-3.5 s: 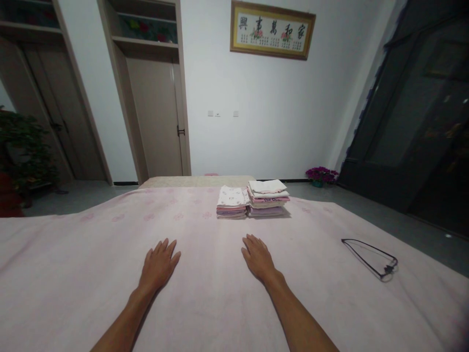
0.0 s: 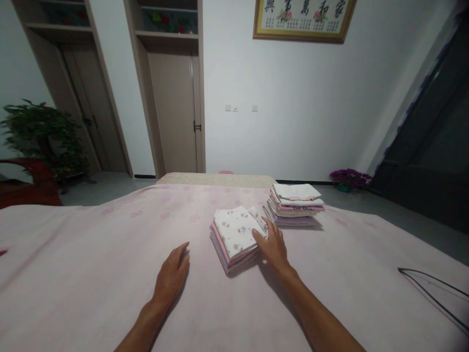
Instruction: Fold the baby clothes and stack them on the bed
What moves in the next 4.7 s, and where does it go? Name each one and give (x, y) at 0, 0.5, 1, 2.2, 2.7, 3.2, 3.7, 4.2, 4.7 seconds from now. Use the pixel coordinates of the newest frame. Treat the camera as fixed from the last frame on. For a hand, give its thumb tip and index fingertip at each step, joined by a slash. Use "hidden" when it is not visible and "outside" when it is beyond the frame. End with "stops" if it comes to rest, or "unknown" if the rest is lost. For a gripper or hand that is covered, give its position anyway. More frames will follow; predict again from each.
white patterned baby pants: (238, 230) (237, 231) (217, 285) (231, 289) (237, 301) (230, 257) (210, 258) (204, 277) (143, 268)
pink baby pants: (231, 261) (245, 225) (245, 225) (245, 225) (245, 225) (245, 225) (245, 225) (245, 225) (235, 235)
lavender baby pants: (222, 254) (219, 238) stops
left hand: (186, 255)/(188, 244) (183, 249)/(184, 242) (159, 238)/(167, 234) (235, 271)/(226, 250) (231, 263)/(231, 272) (187, 224)/(185, 230) (178, 219)/(179, 218) (170, 262)/(175, 255) unknown
right hand: (255, 230)/(261, 218) (259, 226)/(257, 224) (259, 217)/(260, 223) (237, 239)/(233, 242) (240, 235)/(236, 238) (261, 219)/(255, 217) (260, 219)/(258, 214) (249, 233)/(246, 228) (253, 239)/(252, 222)

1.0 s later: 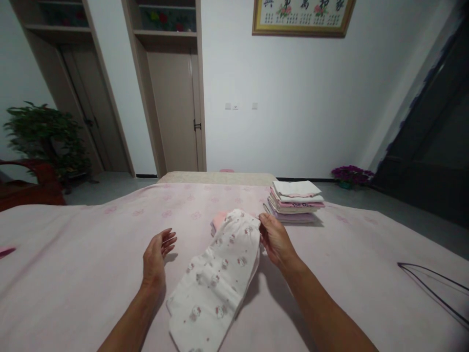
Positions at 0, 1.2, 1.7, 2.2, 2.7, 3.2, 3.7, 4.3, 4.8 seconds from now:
white patterned baby pants: (218, 279) (231, 281) (237, 292) (230, 251) (211, 251) (206, 272) (146, 263) (80, 253) (80, 253)
pink baby pants: (219, 221) (219, 221) (219, 221) (219, 221) (219, 221) (219, 221) (235, 233) (220, 249) (223, 242)
left hand: (161, 235)/(169, 231) (235, 266)/(227, 246) (232, 258)/(232, 267) (189, 221)/(187, 228) (179, 216)/(180, 216) (173, 259)/(177, 251) unknown
right hand: (259, 214)/(260, 220) (237, 235)/(233, 238) (240, 231)/(236, 234) (260, 216)/(255, 214) (260, 216)/(258, 211) (249, 230)/(247, 225) (254, 236)/(252, 219) (253, 235)/(247, 225) (257, 234)/(250, 227)

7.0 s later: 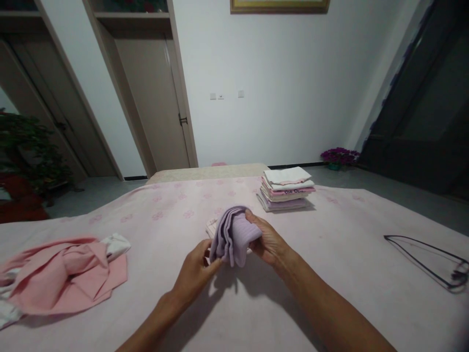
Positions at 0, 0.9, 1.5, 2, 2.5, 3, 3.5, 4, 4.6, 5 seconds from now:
lavender baby pants: (234, 235) (201, 275) (226, 301) (114, 284) (63, 276) stops
cream striped baby pants: (212, 229) (212, 229) (212, 229) (212, 229) (227, 234) (229, 246) (211, 226) (230, 238) (233, 246) (230, 246)
left hand: (222, 256)/(222, 247) (153, 233)/(154, 243) (239, 283)/(240, 265) unknown
right hand: (245, 210)/(239, 216) (241, 221)/(252, 237) (233, 234)/(228, 250) (250, 241)/(239, 232) (242, 227)/(238, 229) (223, 246)/(223, 244) (228, 240)/(224, 238) (221, 247)/(227, 248) (224, 241)/(230, 241) (226, 235)/(232, 237)

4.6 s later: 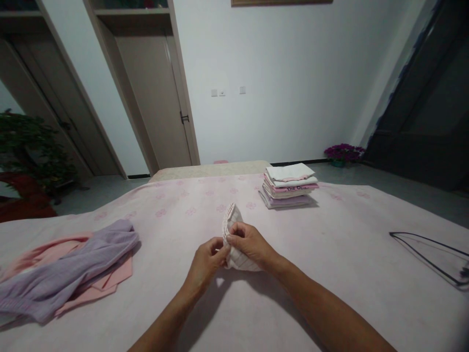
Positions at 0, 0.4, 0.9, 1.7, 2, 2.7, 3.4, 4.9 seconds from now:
cream striped baby pants: (236, 242) (232, 242) (220, 228) (227, 264) (145, 219) (104, 237) (58, 259) (58, 259)
white and pale pink baby top: (290, 173) (290, 173) (290, 173) (290, 173) (290, 173) (290, 173) (294, 174) (235, 221)
pink and cream shirt with brown collar: (292, 188) (292, 188) (292, 188) (292, 188) (292, 188) (292, 188) (283, 188) (242, 242)
left hand: (232, 243)/(233, 247) (219, 240)/(218, 256) (168, 221)/(168, 232) (200, 273)/(213, 253) (113, 200)/(101, 186) unknown
right hand: (227, 237)/(233, 237) (229, 231)/(235, 234) (272, 200)/(274, 202) (264, 217)/(261, 219) unknown

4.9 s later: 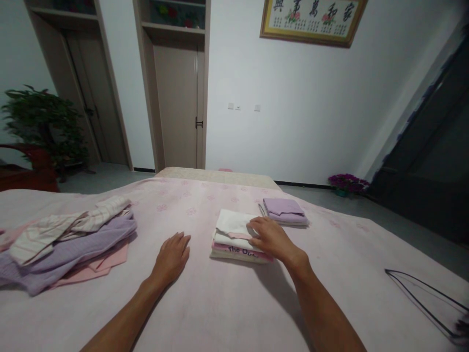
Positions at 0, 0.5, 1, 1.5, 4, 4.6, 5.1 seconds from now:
white and pale pink baby top: (236, 225) (245, 240) (255, 275) (235, 279) hidden (119, 217) (119, 217)
pink and cream shirt with brown collar: (238, 248) (225, 221) (225, 221) hidden (237, 238) (246, 252) (249, 254)
cream printed baby garment: (238, 260) hidden hidden hidden (241, 242) stops
left hand: (186, 248)/(189, 238) (195, 245)/(200, 235) (221, 249)/(226, 234) (206, 233)/(201, 222) unknown
right hand: (252, 237)/(248, 230) (264, 206)/(261, 210) (251, 220)/(251, 221) (244, 224)/(244, 227) (253, 230)/(251, 232) unknown

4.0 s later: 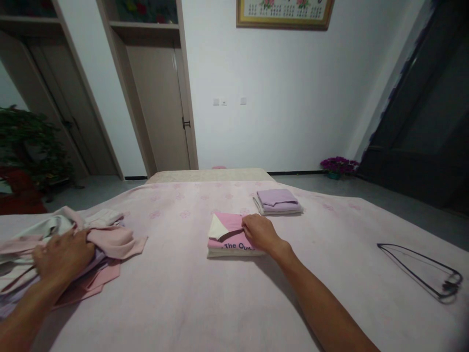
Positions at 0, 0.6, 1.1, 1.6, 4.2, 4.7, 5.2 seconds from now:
pink and cream shirt with brown collar: (231, 235) (239, 249) (239, 251) (210, 249) (98, 222) stops
cream printed top with purple trim: (233, 252) hidden hidden hidden hidden hidden (69, 253)

